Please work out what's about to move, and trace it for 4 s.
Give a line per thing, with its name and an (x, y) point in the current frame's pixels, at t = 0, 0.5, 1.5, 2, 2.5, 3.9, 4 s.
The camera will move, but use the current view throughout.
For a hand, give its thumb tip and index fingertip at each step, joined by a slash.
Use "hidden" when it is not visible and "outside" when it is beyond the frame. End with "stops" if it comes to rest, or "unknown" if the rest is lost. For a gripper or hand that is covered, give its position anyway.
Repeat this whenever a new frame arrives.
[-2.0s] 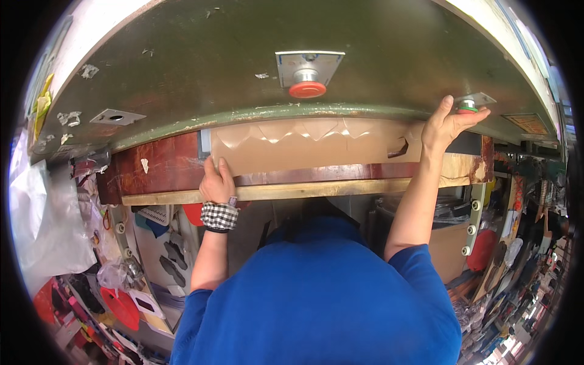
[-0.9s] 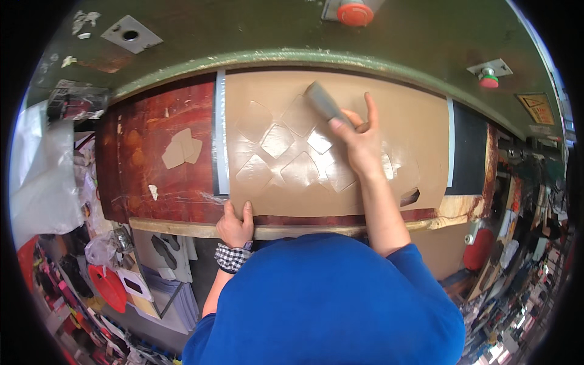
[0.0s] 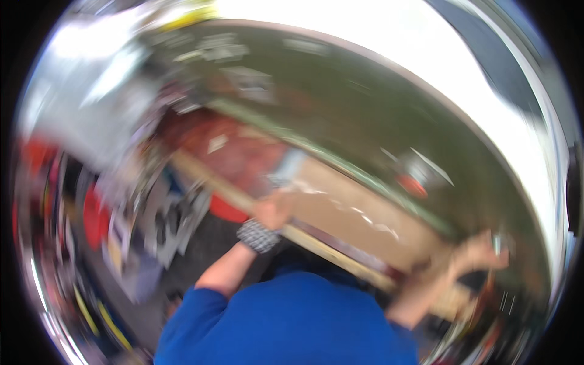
tan leather sheet: (356, 214) (366, 215) (353, 243) (347, 224) (354, 209) (355, 233) (356, 231)
gray cutting die: hidden hidden (405, 255) (417, 230) hidden (433, 250) (433, 248)
red wooden sliding board: (315, 205) (311, 193) (334, 252) (336, 237) (351, 227) (341, 244) (342, 242)
left hand: (291, 201)/(290, 192) (294, 184)/(289, 187) (240, 241)/(234, 230) (257, 213)/(250, 201) (268, 167)/(262, 158) (247, 233)/(241, 224) (248, 230)/(243, 221)
right hand: (492, 227)/(505, 243) (391, 258)/(399, 253) (388, 260)/(424, 253) (466, 240)/(494, 257) (469, 231)/(496, 251) (425, 255)/(457, 257) (436, 253)/(463, 257)

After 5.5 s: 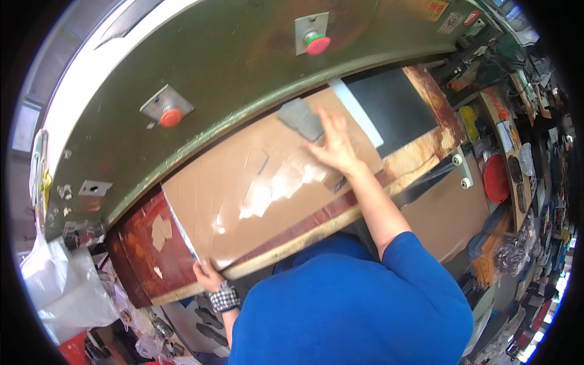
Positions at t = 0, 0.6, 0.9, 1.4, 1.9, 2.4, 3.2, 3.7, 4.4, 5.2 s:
tan leather sheet: (269, 178) (274, 193) (267, 193) (259, 172) (259, 163) (265, 182) (265, 182) (263, 181) (265, 178) (270, 176)
gray cutting die: (301, 120) (331, 112) (314, 93) (317, 98) (320, 102) (322, 106) (411, 145) stops
red wooden sliding board: (283, 187) (292, 201) (289, 198) (280, 178) (282, 177) (285, 185) stops
stack of tan leather cutouts: hidden hidden hidden hidden hidden hidden hidden hidden (345, 159) (325, 187)
left hand: (204, 261)/(201, 260) (212, 274)/(206, 274) (198, 253)/(199, 254) (174, 216)/(171, 217) (180, 231)/(183, 229) (308, 193)/(305, 176) (358, 174)/(354, 150) (369, 190)/(364, 159) (351, 163)/(345, 149) (326, 192)/(321, 175)
right hand: (309, 143)/(319, 111) (329, 131)/(352, 96) (318, 60)/(359, 39) (317, 77)/(356, 54) (339, 168)/(340, 159) (322, 125)/(334, 96) (388, 176)/(387, 170) (379, 169)/(368, 165) (387, 155)/(382, 178) (350, 201)/(338, 194)

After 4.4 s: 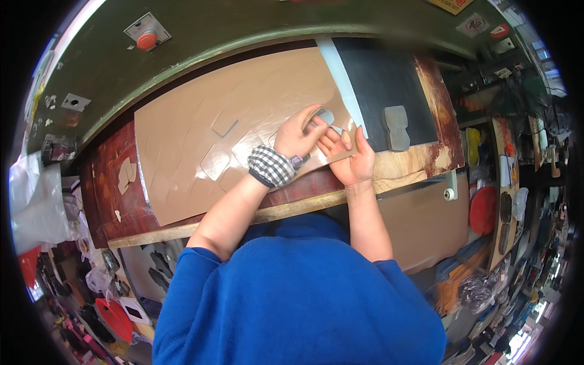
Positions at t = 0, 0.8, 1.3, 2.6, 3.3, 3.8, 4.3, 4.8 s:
tan leather sheet: (239, 130) (246, 130) (249, 130) (247, 130) (246, 126) (253, 124) stops
stack of tan leather cutouts: (315, 120) (284, 143) (278, 138) (199, 130) (216, 162) (192, 156) (159, 198) (174, 200)
left hand: (320, 125)/(318, 110) (285, 148)/(284, 129) (281, 137)/(277, 124) (203, 130)/(208, 126) (223, 167)/(213, 146) (197, 165)/(187, 145) (164, 197)/(147, 183) (185, 201)/(165, 185)
right hand: (362, 126)/(348, 147) (308, 164)/(299, 155) (322, 152)/(309, 169) (292, 167)/(275, 178) (259, 188)/(254, 201) (257, 181)/(254, 191) (252, 188)/(256, 172) (254, 184)/(249, 186)

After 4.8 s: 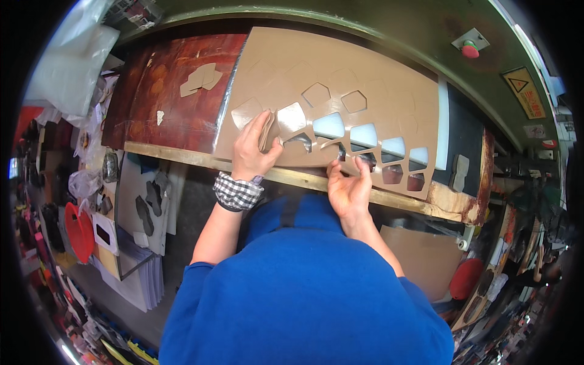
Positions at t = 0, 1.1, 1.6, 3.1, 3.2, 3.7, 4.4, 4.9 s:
tan leather sheet: (338, 105) (333, 104) (335, 106) (351, 94) (360, 95) (366, 87) (357, 89) (356, 92)
stack of tan leather cutouts: (267, 130) (190, 102) stops
tan leather cutout: hidden hidden hidden (292, 125) (281, 117) (254, 109) (218, 100) (218, 100)
tan leather cutout: hidden hidden hidden (318, 153) (318, 153) (318, 153) (264, 99) (219, 118)
left hand: (275, 138)/(267, 110) (254, 124)/(238, 104) (254, 113)/(254, 105) (282, 134)/(287, 120) (273, 132)/(277, 120) (251, 109)/(239, 91) (275, 89)/(262, 65) (298, 89)/(269, 57)
right hand: (356, 159)/(344, 159) (279, 166)/(288, 152) (279, 107)/(272, 124) (327, 78)/(319, 91) (339, 71)/(330, 83) (389, 49)/(377, 60) (379, 68)/(376, 80) (350, 95)/(356, 111)

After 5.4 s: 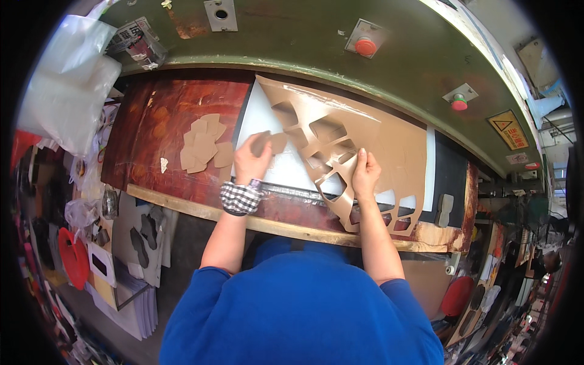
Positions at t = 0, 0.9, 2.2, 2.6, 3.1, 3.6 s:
tan leather sheet: (351, 151) (364, 129) (329, 173) (334, 170) (343, 170) (350, 170)
small bunch of tan leather cutouts: (270, 143) (265, 138) (220, 136) stops
stack of tan leather cutouts: hidden hidden hidden (343, 191) (413, 210) (411, 182)
left hand: (269, 143)/(264, 133) (279, 165)/(275, 133) (291, 186)/(296, 170) (335, 194)/(343, 190) (411, 216)/(412, 206) (411, 191)/(408, 178)
right hand: (362, 149)/(358, 164) (396, 112)/(396, 117) (412, 223)/(418, 220) (406, 215)/(407, 215) (415, 215)/(408, 212) (419, 206)/(415, 218)

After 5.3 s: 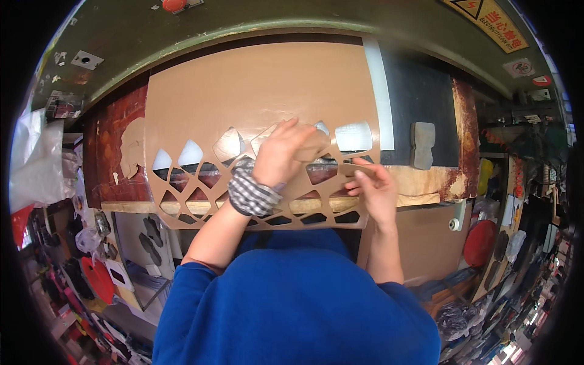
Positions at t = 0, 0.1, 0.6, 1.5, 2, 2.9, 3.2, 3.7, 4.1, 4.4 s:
stack of tan leather cutouts: (312, 142) (289, 121) (289, 161) (230, 132) (198, 139) (210, 154) (188, 170) (131, 145) (133, 141) (133, 141)
left hand: (304, 148)/(312, 122) (295, 131)/(286, 107) (290, 167)/(293, 150) (242, 143)/(240, 124) (208, 139)/(201, 127) (206, 159)/(218, 172) (197, 179)/(205, 155) (159, 150)/(144, 139) (181, 142)/(166, 125) (167, 139)/(165, 125)
right hand: (350, 172)/(349, 165) (355, 177)/(354, 170) (305, 174)/(303, 172) (300, 165)/(304, 172) (294, 180)/(298, 169) (276, 182)/(282, 180) (226, 174)/(227, 166) (365, 150)/(375, 141) (423, 162)/(440, 158) (420, 144)/(439, 140)

